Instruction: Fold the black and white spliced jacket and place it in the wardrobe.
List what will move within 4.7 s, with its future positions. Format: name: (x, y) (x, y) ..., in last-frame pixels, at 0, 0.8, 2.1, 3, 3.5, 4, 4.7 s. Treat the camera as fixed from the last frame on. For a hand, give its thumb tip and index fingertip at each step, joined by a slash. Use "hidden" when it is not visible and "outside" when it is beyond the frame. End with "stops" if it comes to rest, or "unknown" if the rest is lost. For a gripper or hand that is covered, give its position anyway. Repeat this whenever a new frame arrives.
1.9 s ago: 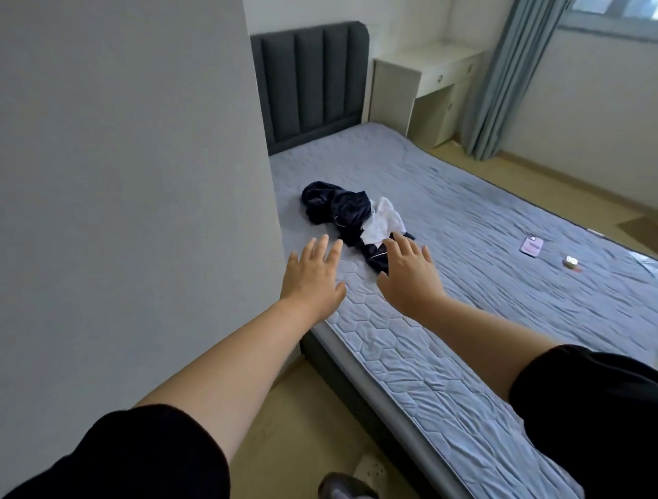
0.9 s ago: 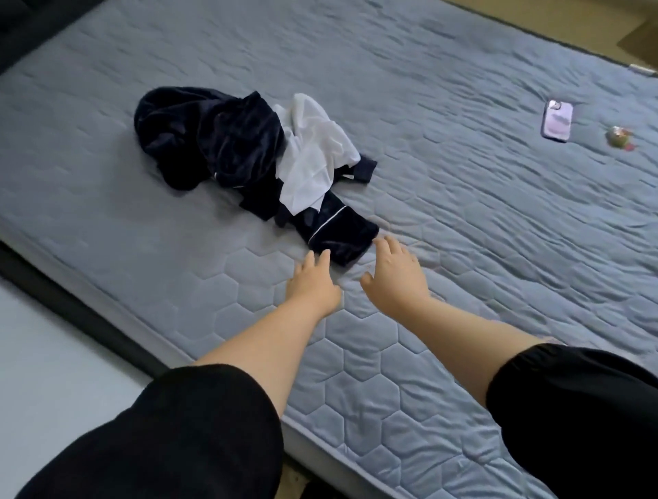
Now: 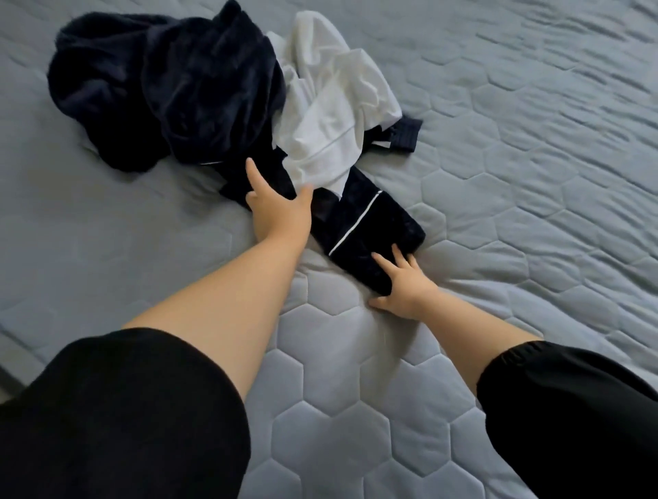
black and white zip jacket: (329, 108) (421, 274) hidden hidden hidden hidden hidden
left hand: (305, 183)/(255, 163) outside unknown
right hand: (366, 301)/(371, 249) (443, 420)/(407, 352) unknown

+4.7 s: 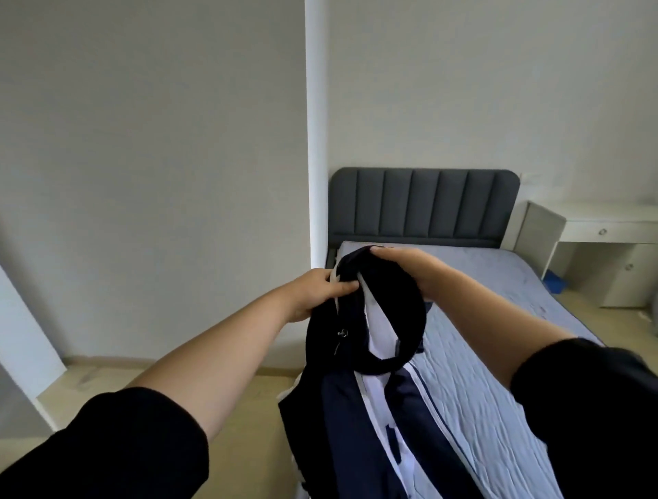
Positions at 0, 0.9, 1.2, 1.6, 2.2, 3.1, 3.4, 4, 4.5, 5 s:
black and white zip jacket: (370, 386) (330, 347) (345, 364) (352, 368) (332, 396) (412, 448) (436, 474) outside outside (412, 480)
left hand: (356, 284)/(358, 289) (281, 276)/(287, 277) (273, 269)/(275, 276) (285, 289)/(296, 275) (288, 326)/(297, 309) (362, 366)/(352, 362) (357, 368)/(358, 368) (382, 455)/(382, 451) (386, 417)/(389, 408) (388, 476)/(381, 450)
right hand: (368, 252)/(364, 264) (369, 252)/(368, 267) (366, 248)/(366, 267) (391, 262)/(383, 265) (388, 317)/(383, 302) (484, 364)/(481, 363) (489, 380)/(485, 379) (453, 472)/(454, 477) (442, 419)/(438, 416) (412, 481)/(420, 461)

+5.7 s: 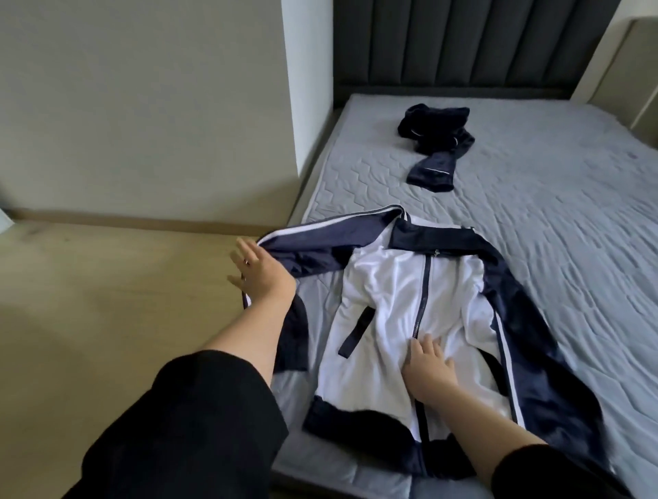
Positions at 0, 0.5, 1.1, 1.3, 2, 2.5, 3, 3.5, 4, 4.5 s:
black and white zip jacket: (416, 340) (420, 343) (430, 342) (441, 339) (434, 352) (426, 359) (426, 355) (415, 351) (412, 328) (430, 311)
left hand: (267, 270)/(246, 242) (495, 414)/(480, 381) (482, 452)/(489, 410) (483, 424)/(498, 436) (341, 378)/(324, 365) (331, 385)/(345, 349) (396, 398)/(386, 380) (492, 359)/(482, 333) (545, 351)/(528, 314) (550, 343)/(554, 314)
right hand: (412, 357)/(411, 338) (544, 419)/(596, 403) (532, 407)/(551, 402) (568, 418)/(558, 417) (554, 436)/(549, 439) (549, 429)/(553, 399) (524, 427)/(533, 408) (577, 365)/(563, 377) (652, 329)/(644, 325) outside

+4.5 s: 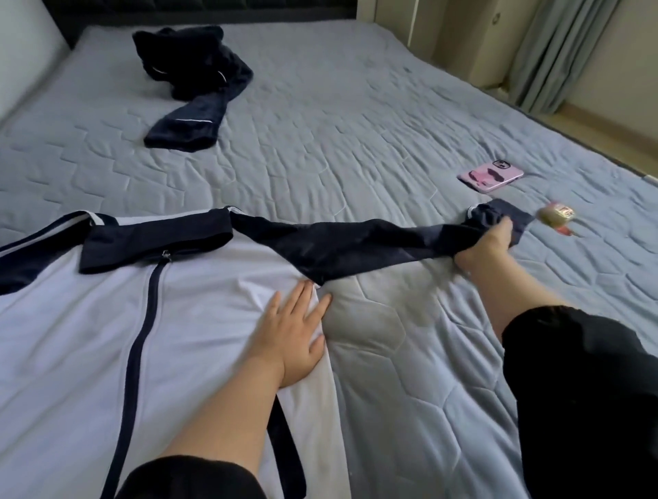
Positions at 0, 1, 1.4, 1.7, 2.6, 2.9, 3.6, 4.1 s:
black and white zip jacket: (154, 355) (108, 462) (100, 483) (102, 469) (87, 481) (104, 463) (159, 403) (176, 384)
left hand: (324, 330)/(326, 287) (76, 354)/(145, 346) (9, 423)/(42, 412) outside/(66, 490) outside outside (233, 306)/(229, 304) (181, 277)/(187, 258)
right hand: (496, 206)/(476, 218) (164, 423)/(165, 420) (253, 407)/(239, 414) (197, 433)/(211, 423) (203, 465)/(190, 448) (221, 444)/(216, 437) (283, 300)/(285, 305) (286, 277)/(281, 283)

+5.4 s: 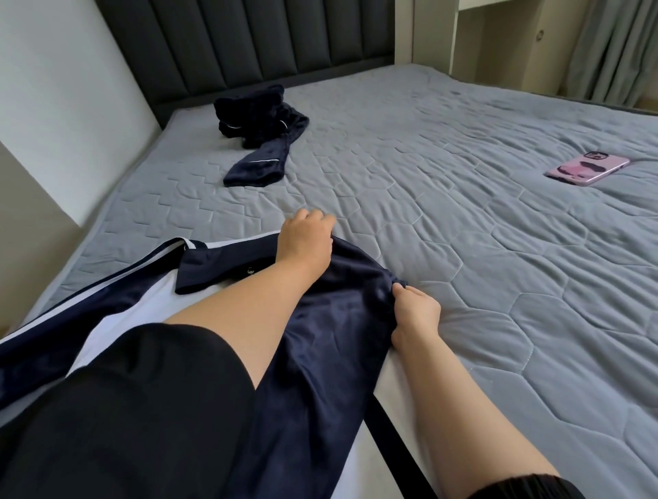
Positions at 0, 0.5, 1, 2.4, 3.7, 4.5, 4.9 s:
black and white zip jacket: (283, 381) (309, 373) (292, 372) outside outside (198, 494) (205, 497)
right hand: (384, 291)/(386, 301) (386, 292)/(387, 298) (387, 285)/(385, 288) outside/(253, 446) outside outside outside

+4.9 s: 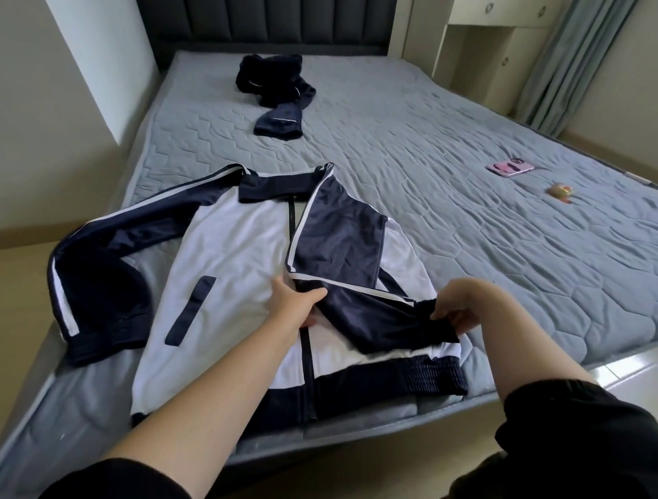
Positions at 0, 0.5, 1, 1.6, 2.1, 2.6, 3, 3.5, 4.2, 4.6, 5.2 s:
black and white zip jacket: (298, 288) (299, 284) (299, 285) (293, 292) (289, 284) (277, 251) (272, 249) (255, 276) (288, 294) (293, 290) (299, 292)
left hand: (323, 289)/(292, 275) (323, 312)/(308, 292) (314, 306)/(318, 279) (291, 304)/(293, 275) (109, 271)/(138, 281) (19, 261)/(32, 267) (15, 255)/(32, 244) (167, 240)/(165, 213) (205, 293)/(219, 273) (205, 291)/(207, 288) (252, 276)/(254, 285)
right hand: (436, 319)/(440, 324) (437, 315)/(451, 318) (330, 322)/(336, 294) (322, 297)/(335, 271) (175, 274)/(189, 246) (170, 264)/(192, 243) (171, 267)/(190, 241) (241, 191)/(223, 205) (285, 259)/(291, 268) (331, 286)/(348, 296) (366, 323)/(361, 332)

